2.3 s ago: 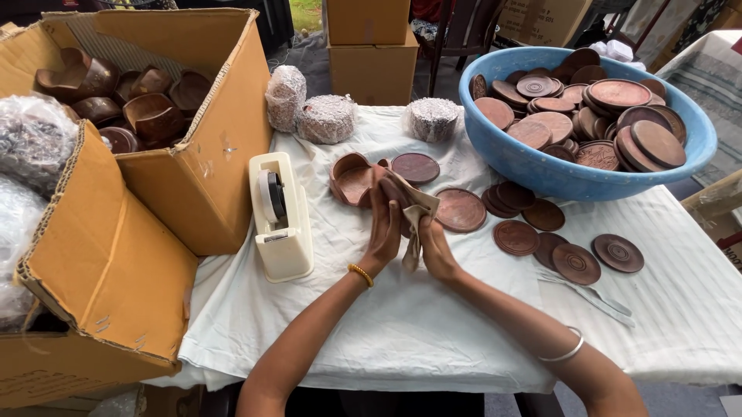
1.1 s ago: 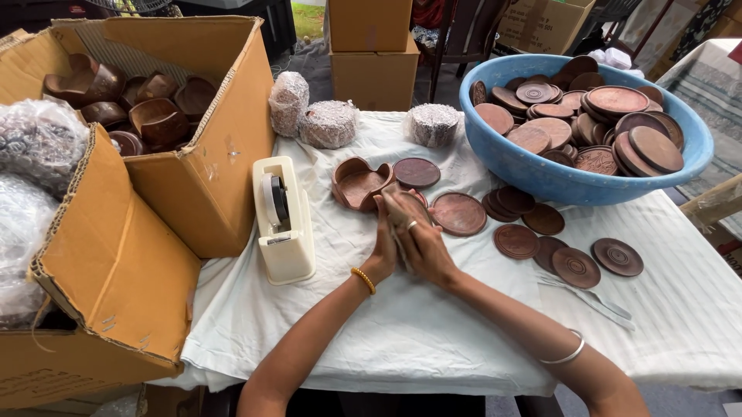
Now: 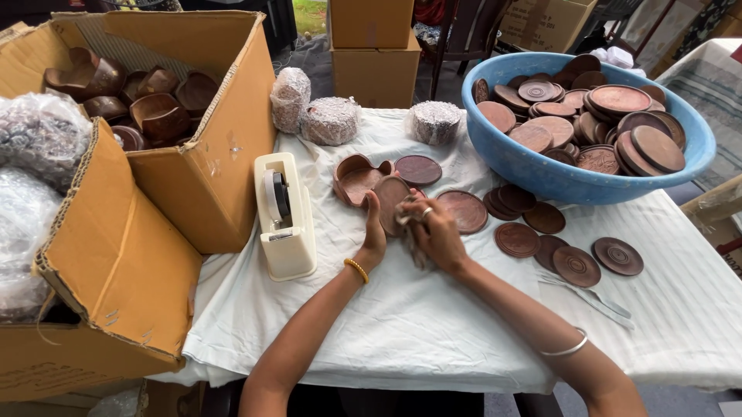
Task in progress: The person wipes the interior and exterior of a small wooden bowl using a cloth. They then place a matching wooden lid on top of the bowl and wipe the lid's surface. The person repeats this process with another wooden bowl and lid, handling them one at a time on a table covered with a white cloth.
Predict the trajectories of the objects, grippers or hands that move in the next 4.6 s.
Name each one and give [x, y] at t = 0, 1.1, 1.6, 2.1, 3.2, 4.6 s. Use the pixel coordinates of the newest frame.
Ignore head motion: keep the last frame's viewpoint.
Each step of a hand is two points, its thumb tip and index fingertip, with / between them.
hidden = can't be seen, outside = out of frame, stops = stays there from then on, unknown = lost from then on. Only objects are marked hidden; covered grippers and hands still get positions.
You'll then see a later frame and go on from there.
brown round wooden lid: [392, 204] [402, 218] [388, 199] [353, 172] [367, 184] [370, 188]
small beige wiping cloth: [412, 225] [420, 211] [397, 221] [384, 230] [396, 223] [430, 199]
left hand: [366, 192]/[402, 181] [394, 201]/[418, 190] [367, 184]/[381, 185] [358, 187]/[333, 164] [364, 186]/[362, 173] [418, 226]/[413, 218]
right hand: [410, 219]/[405, 207] [419, 211]/[415, 195] [402, 236]/[394, 219] [390, 254]/[376, 236] [403, 234]/[390, 222] [410, 233]/[402, 212]

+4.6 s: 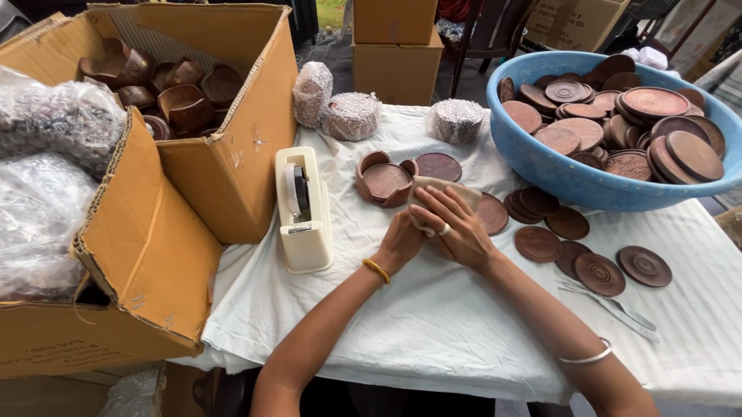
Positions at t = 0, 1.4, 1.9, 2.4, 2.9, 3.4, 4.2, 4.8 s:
reddish round wooden lid: [427, 211] [450, 204] [441, 213] [438, 211] [442, 222] [439, 214] [442, 208] [435, 222]
small beige wiping cloth: [446, 195] [473, 186] [443, 213] [463, 203] [441, 215] [446, 213] [466, 205] [436, 216]
right hand: [425, 227]/[417, 206] [477, 178]/[461, 188] [427, 216]/[436, 191] [459, 193]/[460, 185] [433, 228]/[431, 195] [444, 218]/[444, 189] [465, 188]/[460, 187] [430, 222]/[424, 201]

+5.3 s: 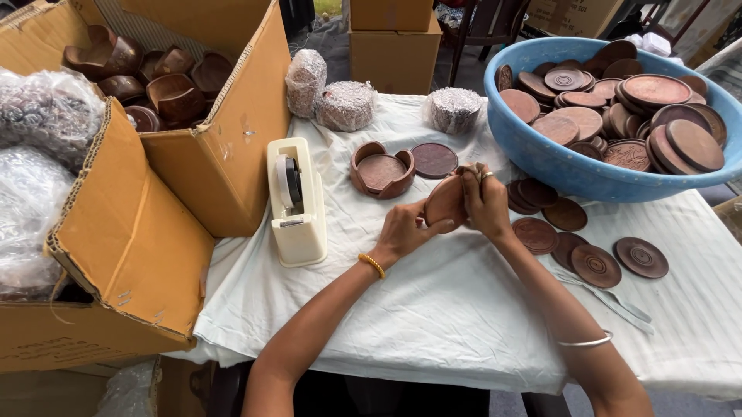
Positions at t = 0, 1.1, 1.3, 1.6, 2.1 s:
reddish round wooden lid: [446, 203] [433, 206] [418, 206] [428, 209] [420, 205]
small beige wiping cloth: [470, 177] [455, 184] [423, 198] [435, 184] [420, 186]
left hand: [450, 222]/[437, 205] [434, 203]/[430, 201] [407, 186]/[422, 182] [410, 182]/[427, 186] [409, 182]/[420, 181]
right hand: [469, 172]/[463, 172] [452, 182]/[450, 181] [421, 206]/[432, 177] [442, 196]/[429, 166] [418, 206]/[413, 175]

